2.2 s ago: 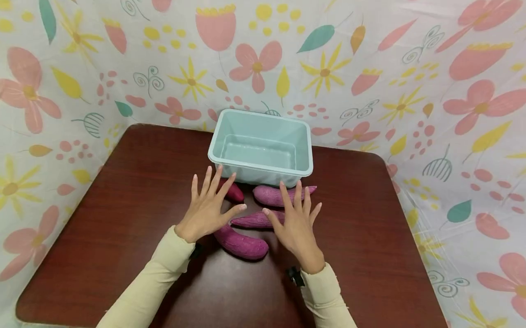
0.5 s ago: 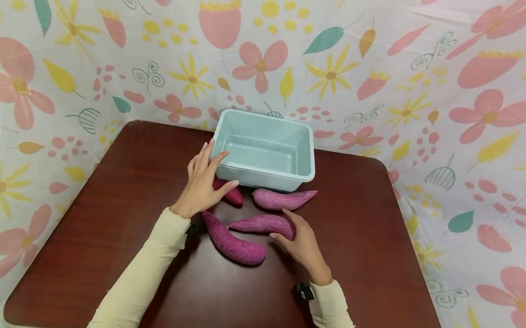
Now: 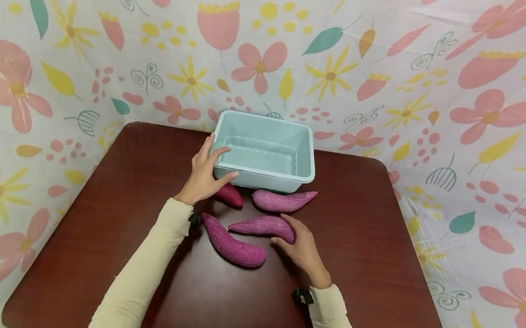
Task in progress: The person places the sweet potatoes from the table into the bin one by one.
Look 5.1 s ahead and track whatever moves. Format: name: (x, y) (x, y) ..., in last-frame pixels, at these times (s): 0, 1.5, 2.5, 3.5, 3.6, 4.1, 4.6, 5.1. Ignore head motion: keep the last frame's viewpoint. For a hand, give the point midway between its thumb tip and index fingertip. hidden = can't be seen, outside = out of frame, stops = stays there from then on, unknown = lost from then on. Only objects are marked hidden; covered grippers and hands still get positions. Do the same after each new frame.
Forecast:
slender ridged purple sweet potato: (265, 226) (272, 220) (273, 201) (271, 155) (270, 153) (264, 151) (264, 159) (264, 159)
right hand: (286, 228) (292, 222) (295, 201) (292, 155) (291, 153) (284, 149) (286, 149) (288, 158)

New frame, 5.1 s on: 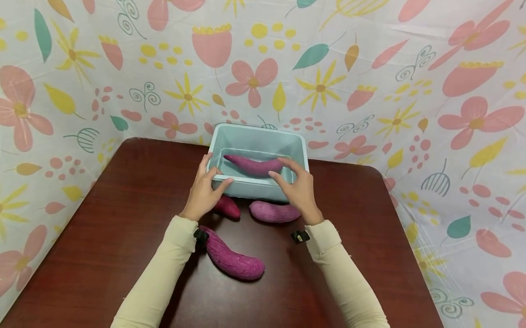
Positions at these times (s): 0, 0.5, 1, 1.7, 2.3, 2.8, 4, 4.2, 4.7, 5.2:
large curved magenta sweet potato: (230, 261) (230, 261) (230, 261) (230, 261) (230, 261) (229, 259) (232, 254) (234, 253) (238, 250) (242, 245)
right hand: (283, 167) (279, 194) (261, 223) (253, 258) (248, 264) (247, 265) (247, 261) (249, 260) (253, 257) (258, 253)

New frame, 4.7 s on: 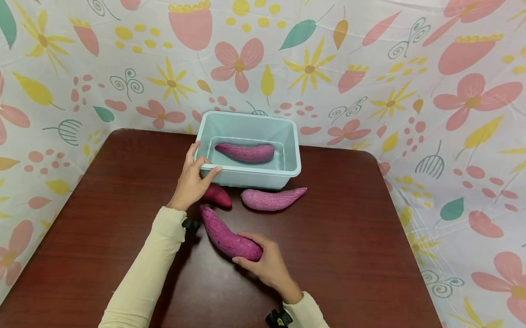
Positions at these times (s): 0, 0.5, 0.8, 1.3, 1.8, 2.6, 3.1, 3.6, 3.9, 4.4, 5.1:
large curved magenta sweet potato: (228, 241) (231, 236) (233, 231) (235, 227) (246, 219) (256, 198) (259, 181) (261, 162) (257, 160) (248, 147) (229, 138)
right hand: (244, 247) (248, 243) (251, 239) (254, 236) (264, 228) (272, 209) (272, 190) (276, 174) (274, 170) (264, 159) (246, 149)

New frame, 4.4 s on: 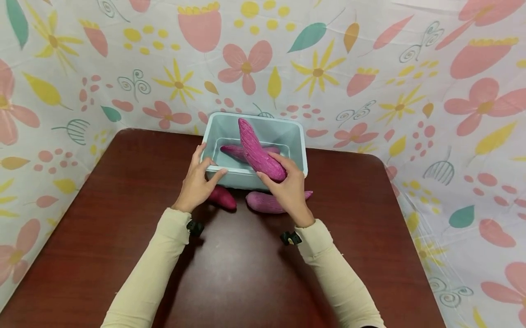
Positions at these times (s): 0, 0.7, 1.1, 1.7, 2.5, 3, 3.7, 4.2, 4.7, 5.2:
large curved magenta sweet potato: (257, 154) (239, 145) (242, 166) stops
right hand: (271, 163) (253, 152) (250, 153) (250, 173) (236, 196) (231, 198) (226, 196) (227, 195) (228, 193) (233, 194)

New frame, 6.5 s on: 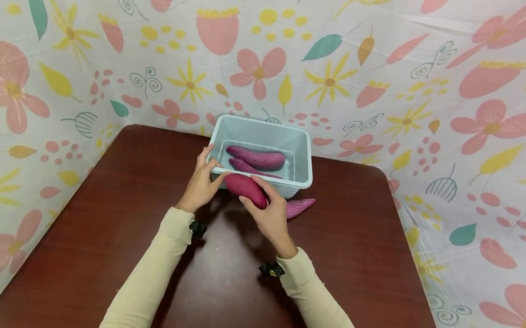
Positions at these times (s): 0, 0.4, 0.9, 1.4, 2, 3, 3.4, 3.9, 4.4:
short dark red sweet potato: (246, 189) (258, 171) (285, 158) (289, 169) stops
pale pink-purple sweet potato: (293, 208) (293, 208) (293, 208) (293, 208) (293, 208) (293, 208) (293, 208) (284, 209) (282, 212)
right hand: (255, 187) (266, 169) (294, 156) (297, 153) (293, 172) (282, 207) (282, 209) stops

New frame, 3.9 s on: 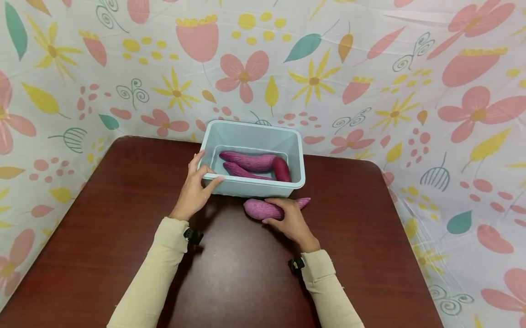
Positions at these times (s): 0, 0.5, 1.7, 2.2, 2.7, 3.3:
pale pink-purple sweet potato: (273, 210) (272, 213) (265, 207) (262, 196) (252, 167) (225, 172)
right hand: (273, 211) (274, 212) (265, 210) (261, 199) (247, 167) (233, 160)

